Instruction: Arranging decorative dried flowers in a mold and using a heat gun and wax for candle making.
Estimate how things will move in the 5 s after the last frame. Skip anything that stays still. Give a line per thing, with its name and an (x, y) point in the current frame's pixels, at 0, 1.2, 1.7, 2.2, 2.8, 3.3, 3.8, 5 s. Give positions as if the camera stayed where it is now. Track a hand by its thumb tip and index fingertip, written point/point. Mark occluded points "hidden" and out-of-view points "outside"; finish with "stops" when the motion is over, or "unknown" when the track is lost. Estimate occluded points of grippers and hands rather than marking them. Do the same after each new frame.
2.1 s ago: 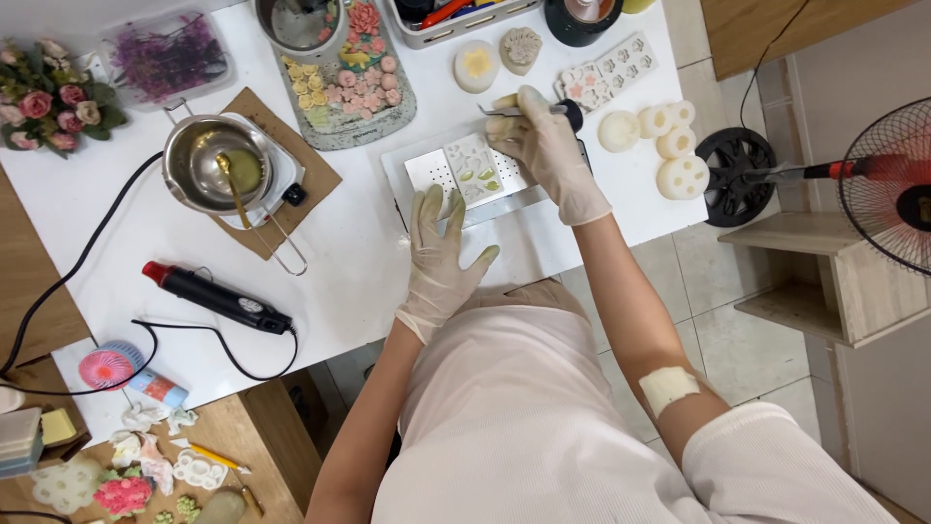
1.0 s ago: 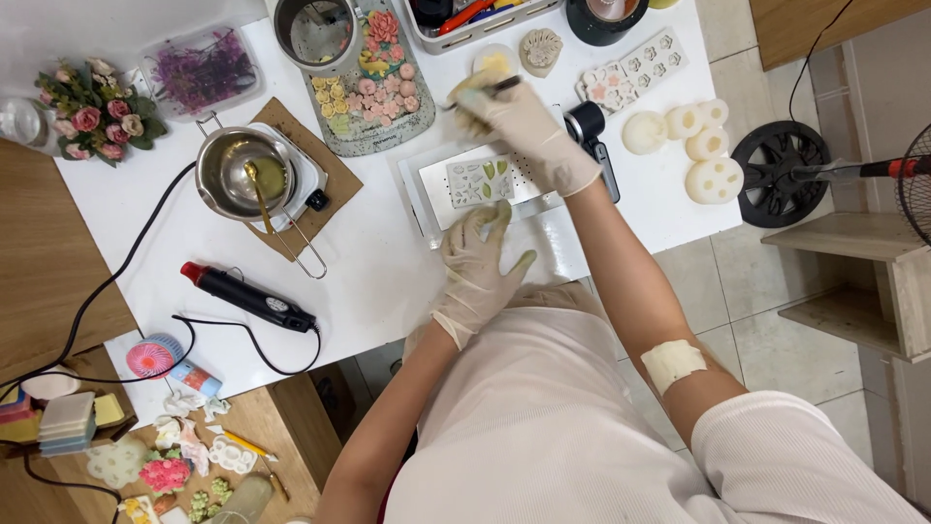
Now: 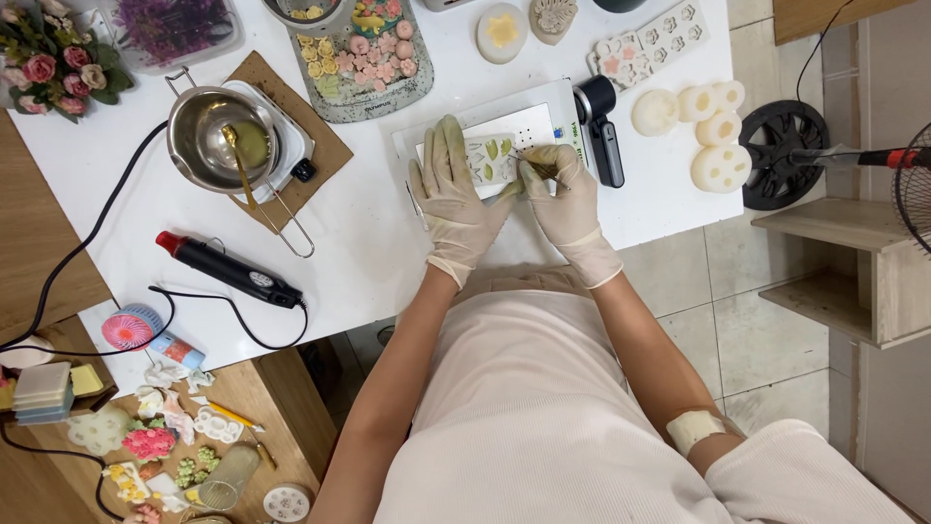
metal tweezers: (541, 164) (547, 163) (549, 160) (548, 156) (548, 152) (549, 150) (551, 148) (545, 145)
right hand: (523, 168)/(531, 160) (528, 161)/(533, 151) (532, 160)/(537, 151) (533, 160)/(538, 148) (535, 156)/(538, 144) (533, 154)/(538, 142) (531, 153)/(535, 139) (530, 150)/(531, 139)

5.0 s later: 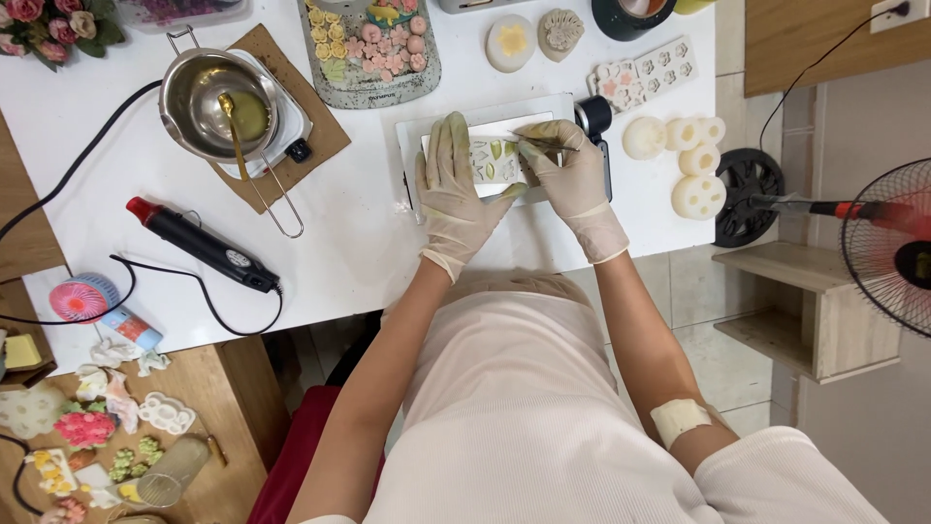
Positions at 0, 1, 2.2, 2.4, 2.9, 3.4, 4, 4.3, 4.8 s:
metal tweezers: (538, 141) (538, 135) (535, 167) stops
right hand: (524, 145)/(525, 135) (527, 140)/(527, 130) (523, 177)/(527, 164) (523, 175)/(527, 162) (521, 168)/(527, 157) (530, 174)/(534, 162) (528, 176)/(533, 165) (524, 177)/(529, 166) (528, 170)/(534, 159)

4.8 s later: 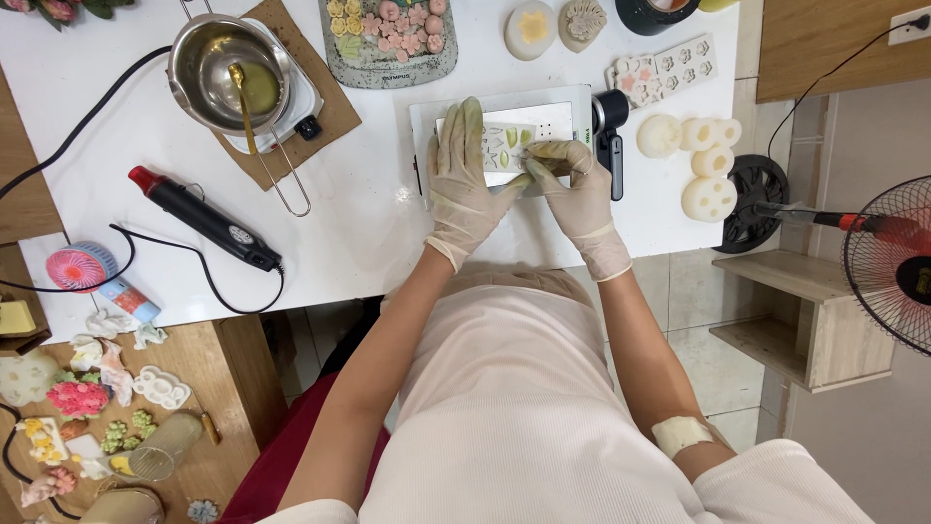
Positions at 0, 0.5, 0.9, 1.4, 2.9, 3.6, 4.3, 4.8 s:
metal tweezers: (541, 159) (540, 157) (542, 169) (538, 175) (542, 158) (548, 141) (363, 98) (348, 81)
left hand: (527, 183)/(471, 105) (526, 183)/(472, 105) (526, 183)/(472, 107) (519, 181)/(470, 108) (527, 181)/(473, 107) (522, 181)/(464, 111) (267, 191)/(229, 185) (294, 166)/(312, 154)
right hand: (532, 162)/(539, 151) (527, 164)/(533, 152) (529, 172)/(534, 161) (517, 177)/(524, 165) (524, 160)/(532, 152) (576, 137)/(550, 152) (349, 106)/(358, 107) (329, 90)/(338, 96)

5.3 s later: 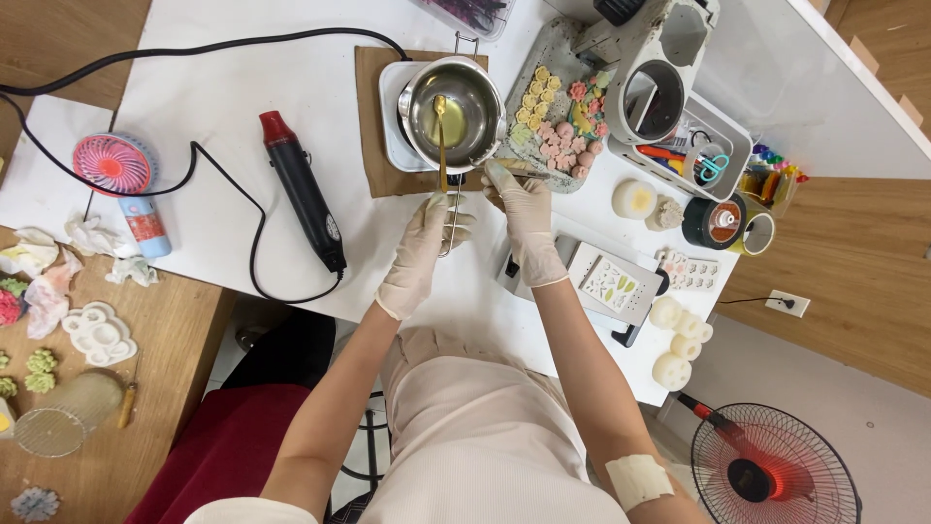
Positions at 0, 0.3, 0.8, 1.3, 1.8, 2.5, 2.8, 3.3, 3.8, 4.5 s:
metal tweezers: (518, 172) (519, 179) (516, 181) (510, 176) (508, 187) (498, 180) (502, 184) (503, 187) (508, 230) (692, 353)
left hand: (441, 202)/(454, 200) (444, 200)/(471, 206) (446, 199)/(472, 207) (445, 200)/(472, 207) (448, 203)/(473, 209) (443, 202)/(470, 209) (443, 202)/(471, 209) (444, 202)/(471, 209) (436, 192)/(462, 202) (374, 223)/(370, 224)
right hand: (493, 165)/(487, 169) (501, 171)/(498, 173) (524, 172)/(519, 182) (516, 168)/(513, 178) (502, 179)/(499, 182) (488, 175)/(486, 178) (489, 175)/(489, 180) (491, 178)/(492, 185) (521, 220)/(517, 229) (710, 325)/(674, 340)

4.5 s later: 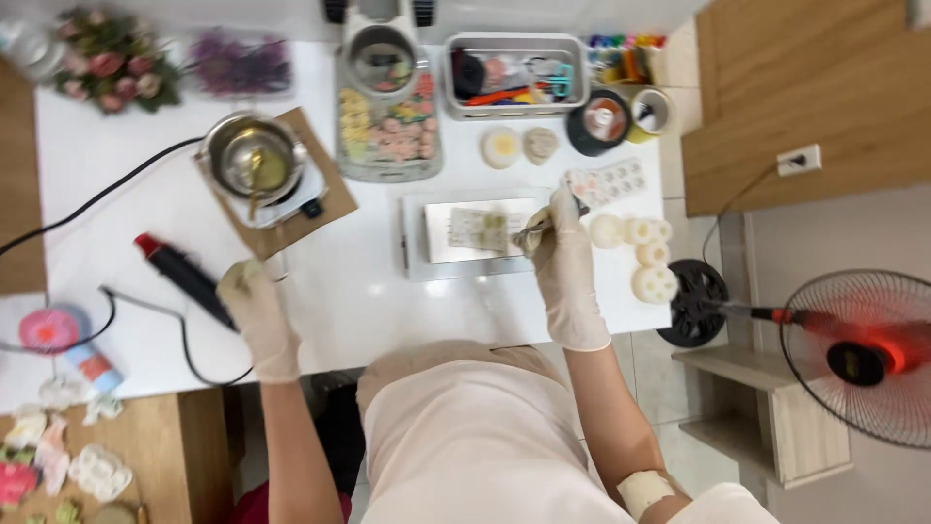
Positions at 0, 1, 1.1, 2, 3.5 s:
metal tweezers: (538, 224) (523, 118) (483, 117) hidden (437, 209)
black heat gun with red nozzle: (186, 279) (186, 279) (186, 279) (186, 279) (330, 292)
left hand: (258, 266)/(265, 271) (437, 293)/(407, 282) (432, 308)/(399, 299) (298, 311)/(297, 324) (276, 331)/(242, 324)
right hand: (561, 193)/(539, 225) (508, 130)/(513, 122) (478, 132)/(483, 121) (495, 106)/(499, 95) (337, 365)/(327, 282)

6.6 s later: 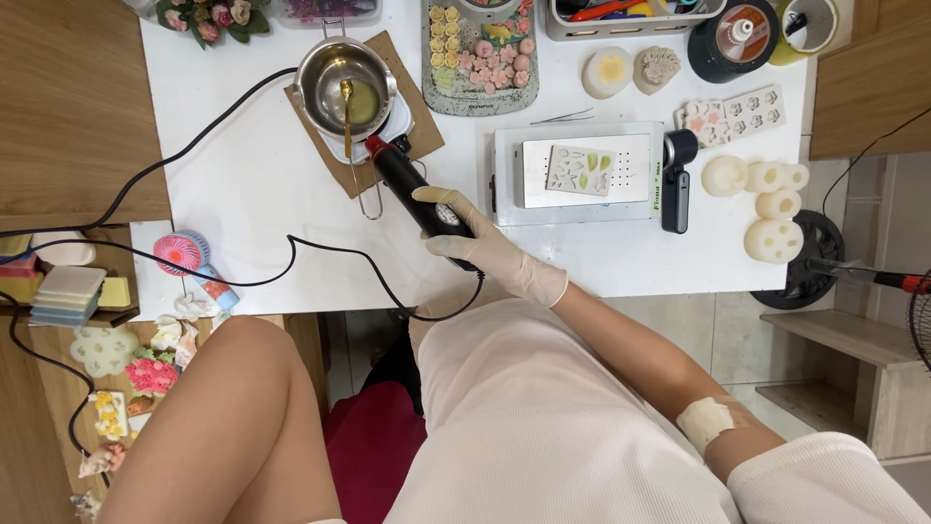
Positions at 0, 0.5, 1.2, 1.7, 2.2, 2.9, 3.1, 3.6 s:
right hand: (429, 245)/(417, 195) (429, 239)/(419, 190) (434, 232)/(424, 181) (445, 231)/(429, 180) (444, 240)/(427, 187) (449, 236)/(434, 184) stops

